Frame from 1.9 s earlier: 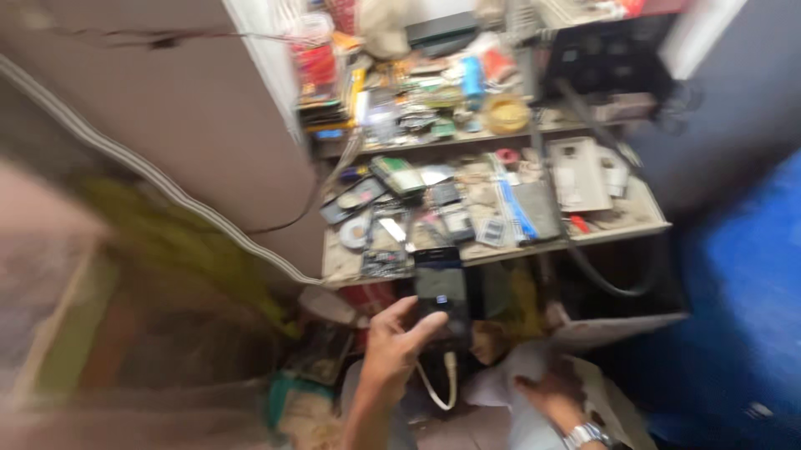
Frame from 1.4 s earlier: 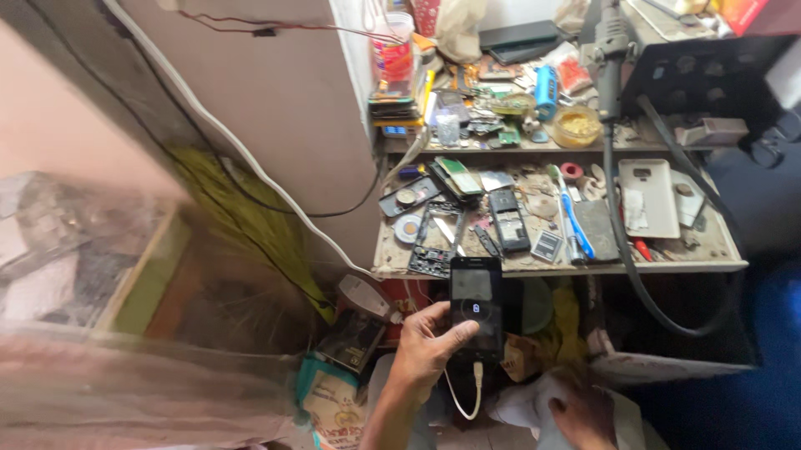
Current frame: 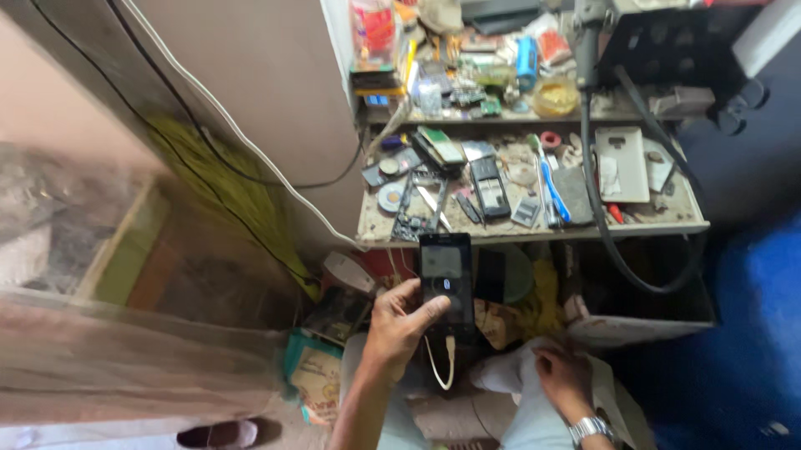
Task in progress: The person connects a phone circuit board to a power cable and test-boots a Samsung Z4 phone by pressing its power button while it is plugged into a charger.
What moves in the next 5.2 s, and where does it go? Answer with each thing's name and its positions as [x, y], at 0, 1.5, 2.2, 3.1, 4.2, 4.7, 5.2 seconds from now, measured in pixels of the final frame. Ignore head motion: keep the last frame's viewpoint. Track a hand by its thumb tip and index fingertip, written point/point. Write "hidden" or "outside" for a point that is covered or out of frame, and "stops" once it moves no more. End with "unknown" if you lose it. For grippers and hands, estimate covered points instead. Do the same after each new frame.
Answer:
white charging cable: [446, 386] [455, 373] stops
right hand: [540, 360]/[537, 351] [532, 353]/[530, 347] [532, 353]/[532, 345] [528, 349]/[551, 367] [535, 352]/[560, 339] [538, 354]/[543, 344] [550, 343]/[556, 339]

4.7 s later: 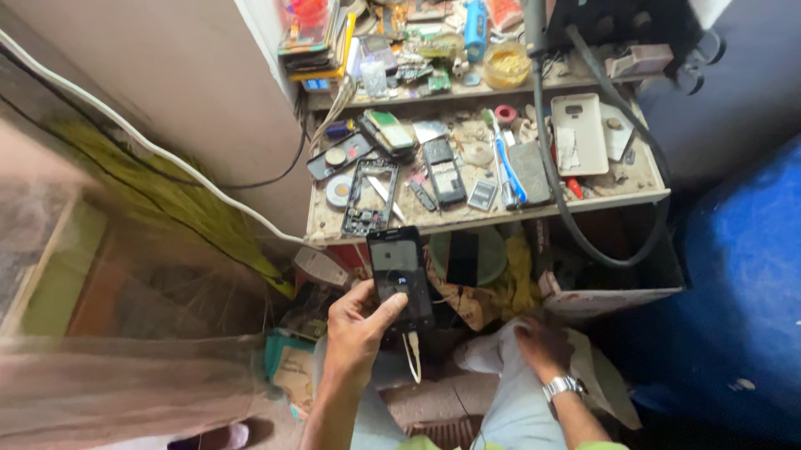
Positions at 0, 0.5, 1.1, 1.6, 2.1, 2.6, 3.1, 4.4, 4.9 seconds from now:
black Samsung Z4 smartphone: [400, 279] [398, 280] [399, 277] [403, 275] [406, 275] [406, 276] [405, 275] [411, 299] [415, 296]
white charging cable: [417, 380] [419, 378] [419, 378] [418, 376] [420, 376] [420, 377] [420, 377] [418, 410] [420, 405]
left hand: [402, 301]/[403, 285] [400, 302]/[401, 287] [400, 299]/[401, 282] [404, 296]/[404, 280] [408, 295]/[409, 281] [408, 297]/[410, 281] [407, 297]/[409, 279] [402, 317]/[412, 297] [410, 316]/[416, 299]
right hand: [519, 331]/[524, 321] [530, 320]/[536, 314] [523, 325]/[527, 313] [523, 327]/[525, 319] [522, 329]/[531, 317] [522, 326]/[531, 312] [518, 327]/[529, 311] [472, 310]/[468, 281] [453, 274]/[439, 231]

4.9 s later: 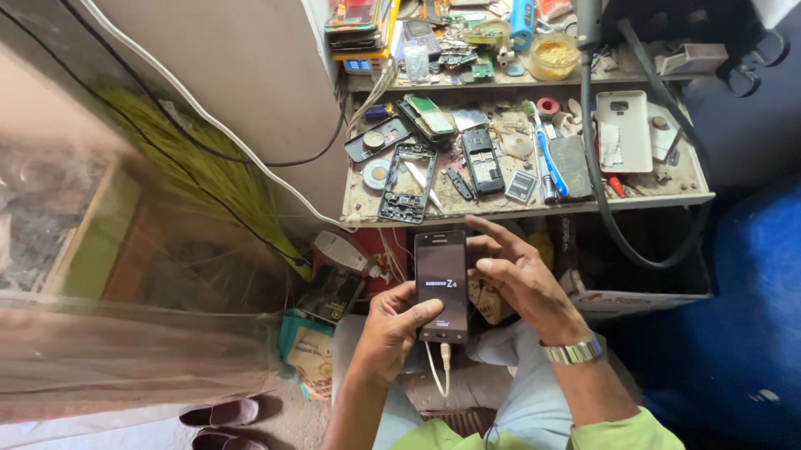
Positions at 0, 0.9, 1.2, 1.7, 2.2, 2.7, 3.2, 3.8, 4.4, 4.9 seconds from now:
black Samsung Z4 smartphone: [442, 285] [438, 282] [430, 277] [428, 272] [430, 269] [428, 267] [428, 267] [422, 267] [421, 269] [413, 266]
white charging cable: [444, 394] [443, 382] [439, 378] [438, 374] [440, 371] [442, 368] [443, 368] [439, 368] stops
left hand: [437, 305]/[442, 289] [438, 302]/[440, 287] [431, 299]/[433, 282] [430, 292]/[432, 275] [429, 290]/[432, 273] [430, 289]/[430, 272] [430, 288]/[430, 270] [424, 289]/[425, 275] [424, 289]/[424, 276] [417, 289]/[415, 274]
right hand: [482, 265]/[468, 221] [483, 322]/[478, 299] [542, 348]/[572, 322] [533, 349]/[588, 331] [536, 351]/[586, 334] [537, 349]/[588, 333] [531, 346]/[582, 328] [538, 348]/[584, 335] [538, 344]/[571, 320] [538, 337]/[553, 314]

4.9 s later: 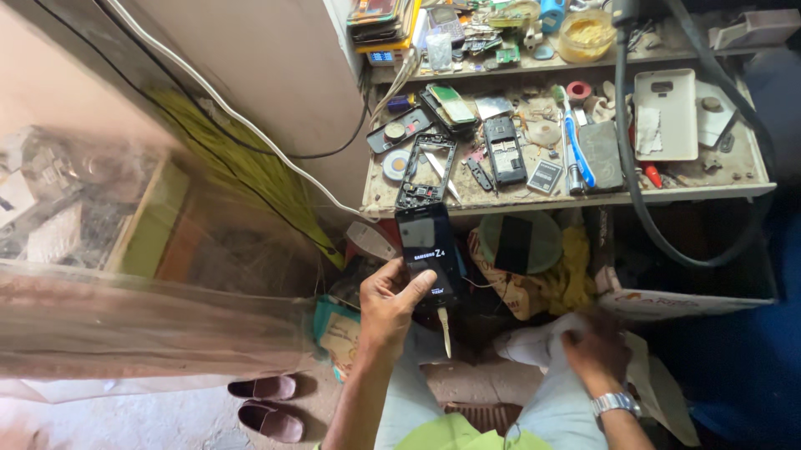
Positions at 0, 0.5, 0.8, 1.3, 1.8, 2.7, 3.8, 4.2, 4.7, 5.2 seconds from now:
black Samsung Z4 smartphone: [428, 255] [419, 260] [417, 259] [408, 260] [385, 279] [394, 278] [489, 241] [462, 261] [443, 285] [464, 284]
white charging cable: [448, 355] [440, 356] [442, 355] [436, 356] [417, 369] [419, 369] [482, 345] [461, 357] [447, 375] [463, 372]
left hand: [431, 278]/[431, 264] [422, 280]/[423, 266] [419, 280]/[419, 268] [408, 284]/[409, 271] [387, 299]/[387, 284] [395, 299]/[394, 284] [487, 261]/[490, 250] [462, 281]/[466, 268] [443, 303]/[446, 291] [463, 304]/[466, 292]
right hand: [566, 335]/[583, 313] [558, 332]/[592, 309] [550, 327]/[588, 304] [557, 331]/[577, 353] [431, 224]/[428, 202] [451, 247]/[452, 227] [506, 267]/[497, 258] [509, 280]/[500, 265] [592, 211]/[589, 203] [481, 317]/[473, 313]

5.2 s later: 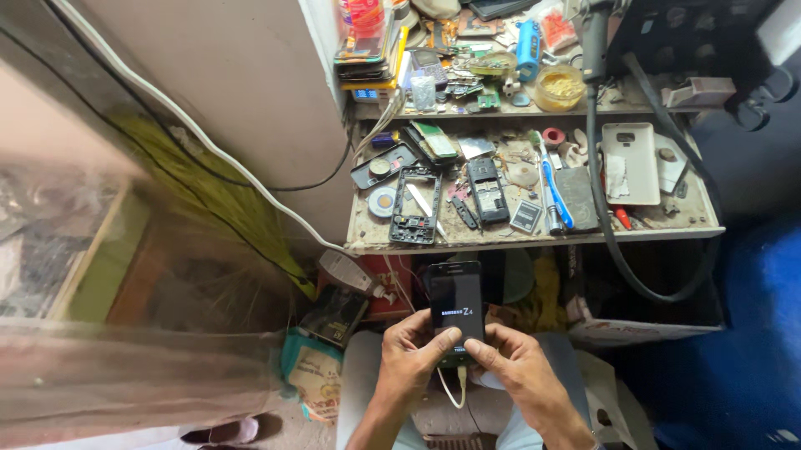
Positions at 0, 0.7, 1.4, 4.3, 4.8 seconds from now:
black Samsung Z4 smartphone: [456, 312] [444, 324] [410, 340] hidden [402, 292]
white charging cable: [458, 405] [467, 433] [434, 426] hidden [390, 264]
left hand: [457, 334]/[458, 322] [438, 351]/[447, 326] [405, 361]/[416, 331] unknown
right hand: [472, 346]/[463, 342] [472, 370]/[463, 356] [505, 356]/[494, 338] outside outside

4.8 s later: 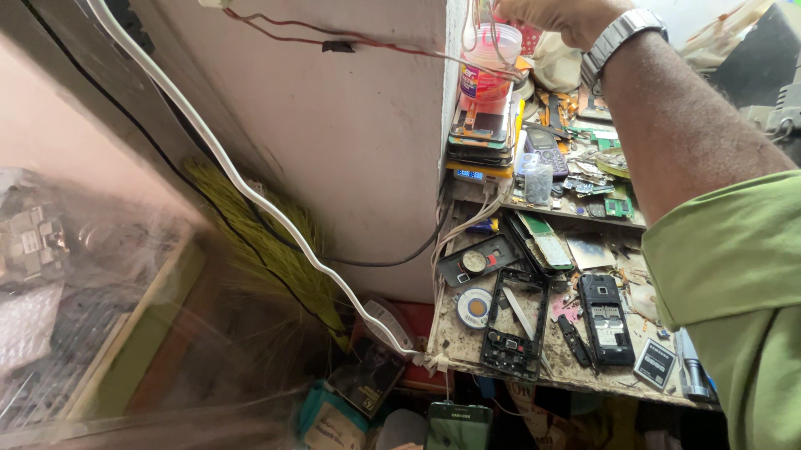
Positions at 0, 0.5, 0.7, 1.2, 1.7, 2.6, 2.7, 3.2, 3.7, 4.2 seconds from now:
black Samsung Z4 smartphone: [459, 427] [460, 442] outside outside outside outside outside outside outside outside
white charging cable: [447, 385] outside outside outside outside outside outside outside outside outside
red rubber band: hidden hidden [539, 395] hidden hidden hidden hidden outside outside outside
left hand: outside/[443, 427] outside/[455, 443] outside outside outside outside outside outside outside outside

